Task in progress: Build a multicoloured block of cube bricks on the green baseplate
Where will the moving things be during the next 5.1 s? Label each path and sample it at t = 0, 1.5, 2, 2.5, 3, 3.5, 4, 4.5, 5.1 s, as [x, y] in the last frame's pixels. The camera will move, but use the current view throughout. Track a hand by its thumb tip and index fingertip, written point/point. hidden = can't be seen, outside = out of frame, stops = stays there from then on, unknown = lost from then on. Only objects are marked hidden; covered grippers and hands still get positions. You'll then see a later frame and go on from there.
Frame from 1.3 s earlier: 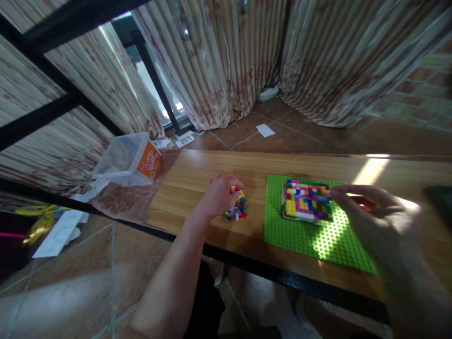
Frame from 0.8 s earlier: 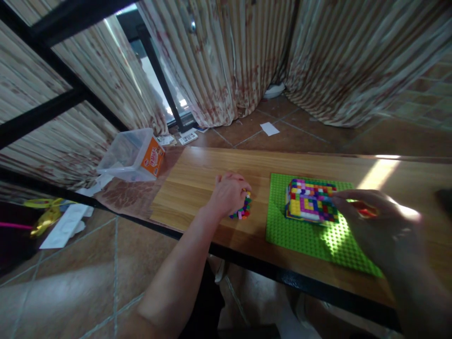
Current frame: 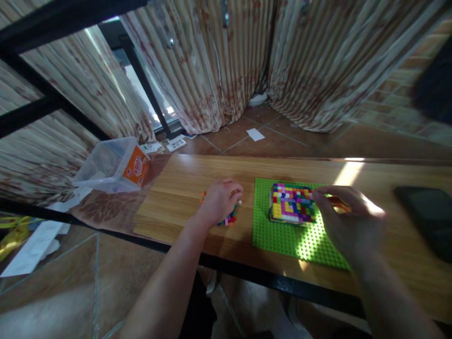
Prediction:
white cube brick: [239, 202] [239, 202] [239, 202] [239, 202] [240, 202] [240, 202] [285, 196] hidden hidden
left hand: [240, 194]/[244, 197] [292, 197]/[292, 188] [293, 197]/[293, 188] [293, 197]/[292, 189] [266, 190]/[269, 185] [240, 203]/[241, 206] [281, 200]/[285, 199] [293, 199]/[293, 199] [291, 198]/[290, 200]
right hand: [316, 194]/[317, 196] [301, 195]/[305, 189] [300, 196]/[305, 189] [300, 196]/[304, 188] [298, 193]/[304, 190] [302, 191]/[306, 188] [307, 189]/[307, 187] stops

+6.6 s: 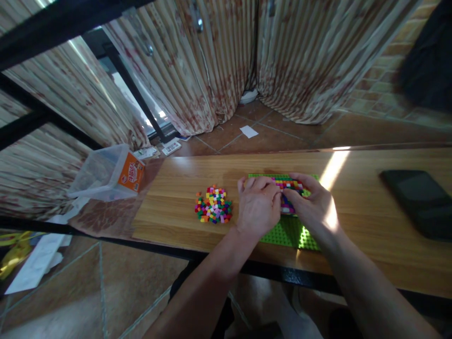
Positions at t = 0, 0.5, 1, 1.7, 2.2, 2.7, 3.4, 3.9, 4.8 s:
small purple cube brick: hidden hidden hidden [261, 188] [276, 190] [278, 190] hidden hidden hidden
left hand: [278, 193]/[280, 195] [213, 183]/[217, 182] [212, 189]/[216, 190] [258, 190]/[261, 191] [275, 192]/[277, 191] [278, 190]/[277, 189] [276, 191]/[277, 188] [276, 191]/[276, 188] [239, 183]/[246, 182]

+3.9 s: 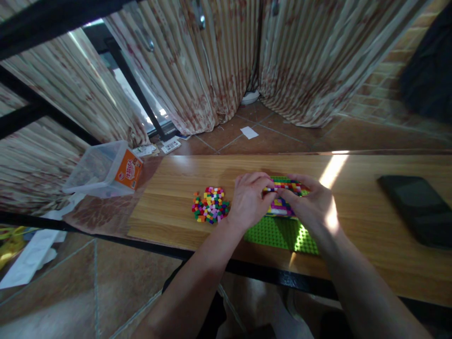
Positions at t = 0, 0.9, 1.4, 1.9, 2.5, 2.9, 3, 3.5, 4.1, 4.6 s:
pink cube brick: hidden hidden hidden [237, 198] [271, 191] stops
left hand: [274, 193]/[275, 190] [238, 184]/[244, 183] [226, 206]/[228, 205] [233, 201]/[238, 205] [268, 194]/[275, 192] [272, 193]/[275, 192] [272, 193]/[275, 191] [269, 193]/[272, 188] stops
right hand: [278, 188]/[286, 177] [284, 185]/[292, 178] [286, 184]/[293, 179] [288, 185]/[292, 180] [289, 185]/[290, 179] [290, 184]/[291, 179] [290, 184]/[290, 180] [281, 187]/[289, 175] [277, 188]/[280, 178] [276, 189]/[279, 178]

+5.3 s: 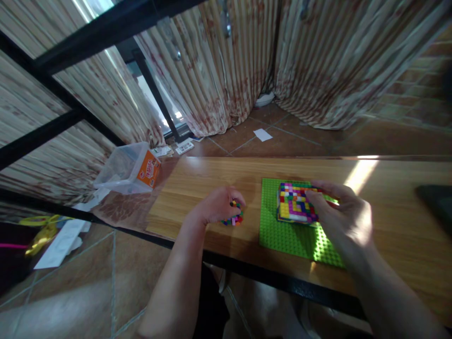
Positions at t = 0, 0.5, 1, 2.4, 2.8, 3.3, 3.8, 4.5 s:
left hand: [237, 212]/[244, 213] [242, 210]/[244, 215] [287, 200]/[289, 200] [284, 198]/[290, 189] [285, 197]/[289, 189] [240, 195]/[247, 195] [235, 195]/[240, 194] [241, 198]/[244, 200]
right hand: [308, 191]/[312, 185] [307, 191]/[309, 184] [308, 191]/[308, 185] [292, 190]/[299, 180] stops

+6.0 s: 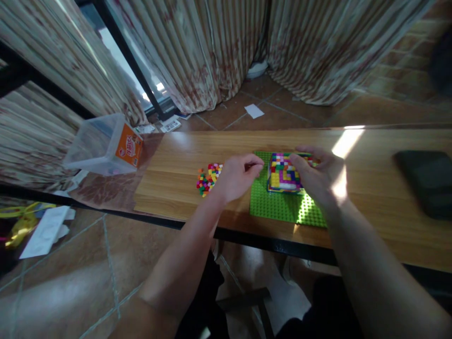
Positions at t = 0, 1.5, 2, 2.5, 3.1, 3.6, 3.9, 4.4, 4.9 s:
small pale cube brick: [263, 164] [278, 163] hidden hidden hidden hidden hidden hidden hidden
left hand: [259, 168]/[265, 169] [284, 163]/[272, 164] [276, 155]/[271, 165] [227, 159]/[233, 158] [226, 170]/[231, 172] [236, 162]/[239, 165] [264, 170]/[267, 170] [272, 171]/[278, 172] [272, 170]/[278, 167]
right hand: [291, 156]/[295, 150] [284, 159]/[284, 152] stops

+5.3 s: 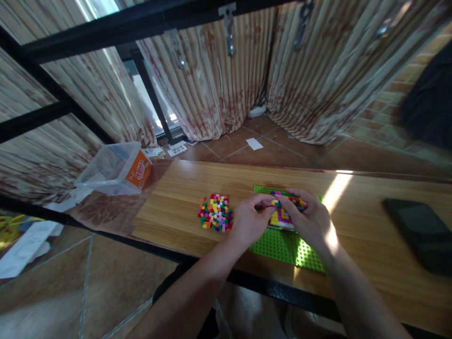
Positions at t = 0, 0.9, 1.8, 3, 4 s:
dark cube brick: hidden hidden hidden [245, 195] [260, 195]
left hand: [273, 207]/[277, 201] [271, 208]/[276, 200] [243, 198]/[250, 193] [243, 197]/[248, 197] [260, 199]/[265, 196]

